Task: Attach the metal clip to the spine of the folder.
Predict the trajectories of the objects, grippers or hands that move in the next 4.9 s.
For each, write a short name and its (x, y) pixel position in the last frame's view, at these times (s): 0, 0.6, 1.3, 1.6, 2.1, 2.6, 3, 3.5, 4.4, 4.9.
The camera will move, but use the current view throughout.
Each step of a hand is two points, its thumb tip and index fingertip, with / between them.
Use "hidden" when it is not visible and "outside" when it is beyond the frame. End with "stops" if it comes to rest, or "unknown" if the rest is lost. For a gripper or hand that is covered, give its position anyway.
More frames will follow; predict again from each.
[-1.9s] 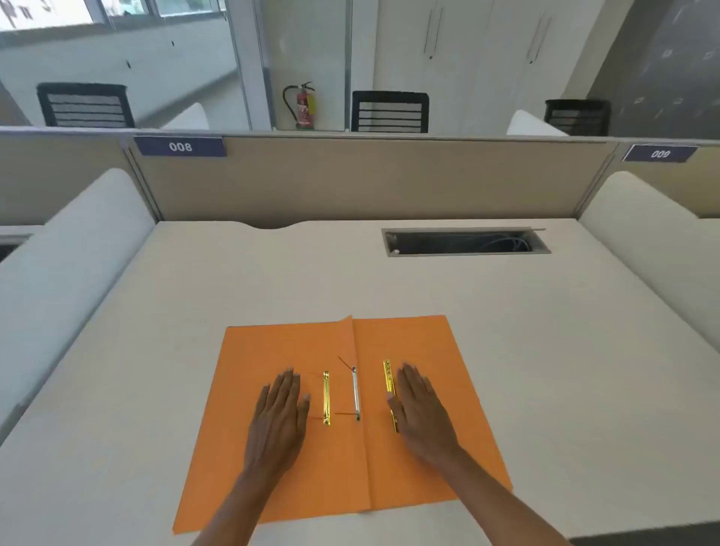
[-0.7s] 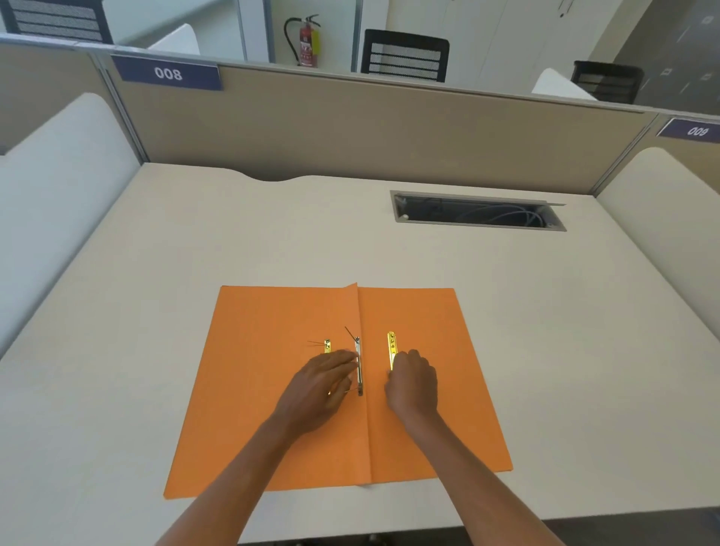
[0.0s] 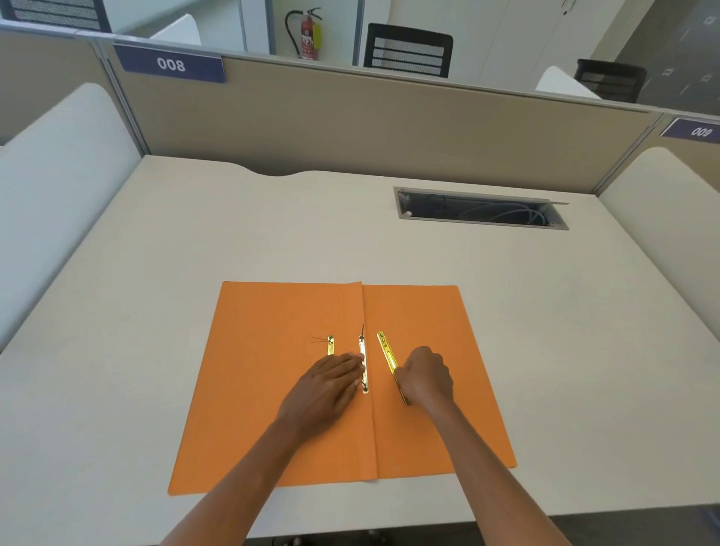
gold metal clip bar: (391, 366) (390, 367) (389, 357) (389, 356) (372, 341) (367, 348) (370, 353) stops
left hand: (355, 381)/(363, 369) (356, 380)/(364, 369) (358, 349)/(358, 348) (357, 330)/(360, 324) (354, 337)/(363, 339) (353, 343)/(363, 345) (355, 342)/(364, 344) (355, 342)/(366, 341) (357, 385)/(362, 381) (364, 384)/(370, 386)
right hand: (401, 371)/(410, 369) (399, 391)/(412, 379) (387, 370)/(394, 377) (386, 370)/(392, 374) (377, 351)/(373, 360) (373, 358)/(369, 368) (376, 363)/(373, 372) (372, 364)/(371, 377) (370, 365)/(369, 375) (370, 364)/(368, 370)

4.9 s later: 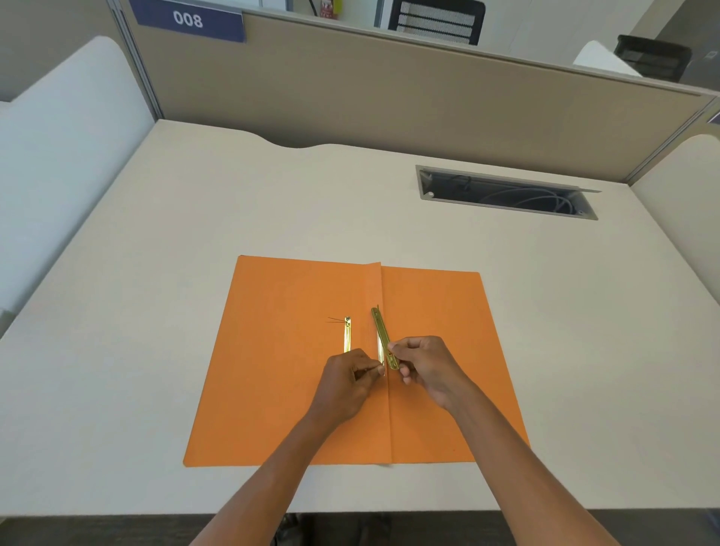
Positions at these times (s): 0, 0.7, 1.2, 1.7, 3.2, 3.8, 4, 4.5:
left hand: (381, 368)/(387, 371) (381, 363)/(393, 362) (376, 369)/(386, 364) (361, 365)/(372, 345) (382, 377)/(381, 344) stops
right hand: (388, 348)/(387, 354) (385, 349)/(385, 356) (380, 355)/(380, 360) (378, 359)/(385, 368) (380, 317)/(379, 321) (387, 315)/(388, 317) (387, 310)/(387, 315) (385, 307)/(388, 313)

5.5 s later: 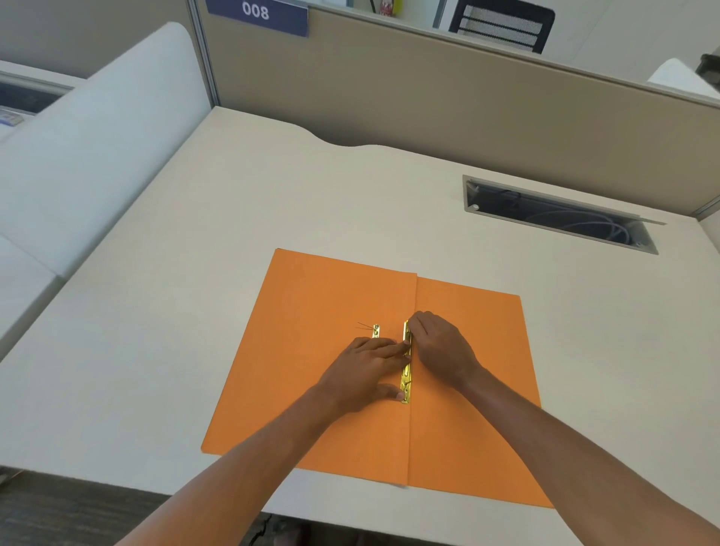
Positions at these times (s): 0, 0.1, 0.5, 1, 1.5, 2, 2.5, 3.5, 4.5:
left hand: (405, 391)/(410, 351) (405, 391)/(410, 351) (405, 392)/(409, 352) (405, 392)/(410, 352) (405, 392)/(410, 353) (403, 396)/(410, 352) (402, 393)/(412, 351) (397, 395)/(410, 351) (353, 371)/(349, 338)
right hand: (420, 332)/(415, 332) (416, 337)/(412, 333) (407, 324)/(410, 325) (412, 323)/(415, 323) (408, 383)/(416, 387) (411, 400)/(404, 405) (405, 394)/(407, 402) (400, 438)/(401, 431) (444, 393)/(465, 359)

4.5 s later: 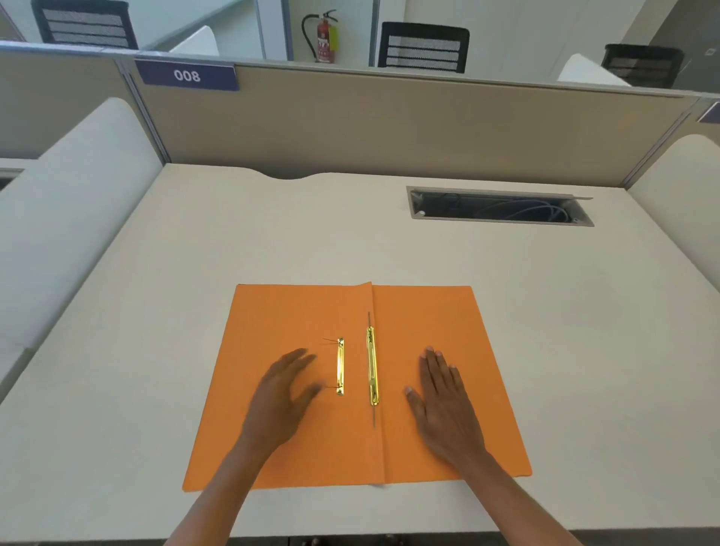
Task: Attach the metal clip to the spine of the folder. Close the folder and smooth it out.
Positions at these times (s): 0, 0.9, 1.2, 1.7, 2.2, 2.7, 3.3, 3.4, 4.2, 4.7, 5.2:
orange paper folder: (363, 381) (366, 379) (378, 379) (433, 365) (443, 374) (433, 376) (429, 366) (427, 365) (412, 259) (407, 203) (404, 200)
left hand: (320, 385)/(312, 355) (217, 446)/(186, 442) (274, 392)/(246, 346) (474, 395)/(451, 333) (389, 382)/(360, 376) (366, 371)/(374, 364) (362, 363)/(368, 349) (360, 361)/(366, 348) (339, 270)/(337, 258) (323, 214)/(320, 201) (317, 208)/(316, 199)
right hand: (410, 389)/(426, 354) (410, 389)/(427, 354) (410, 388)/(427, 354) (427, 374)/(422, 355) (525, 333)/(493, 346) (483, 367)/(490, 361) (485, 359)/(490, 365) (488, 358)/(490, 366) (487, 260)/(486, 260) (492, 206)/(491, 205) (491, 203)/(488, 203)

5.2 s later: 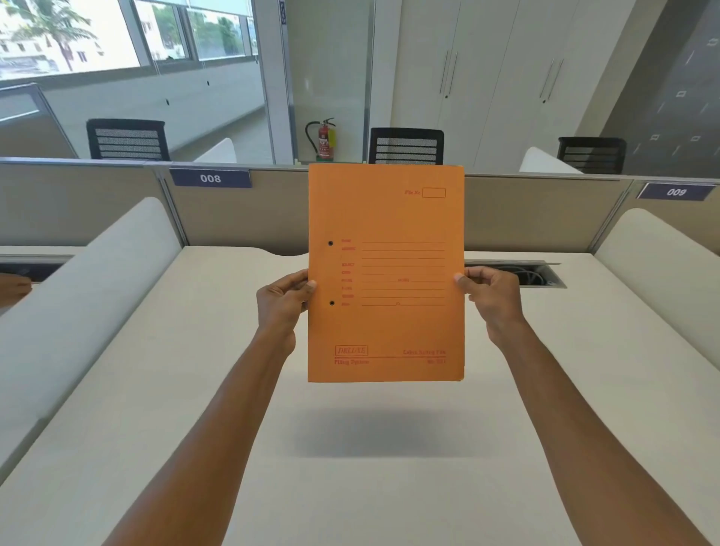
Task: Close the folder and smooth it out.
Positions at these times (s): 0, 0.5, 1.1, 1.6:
orange paper folder: (386, 272) (378, 271) (342, 334) (335, 311)
left hand: (313, 282)/(312, 274) (305, 278)/(305, 271) (283, 327)/(284, 321) (287, 304)/(284, 301)
right hand: (456, 272)/(454, 273) (449, 269)/(448, 268) (399, 325)/(394, 324) (384, 305)/(380, 305)

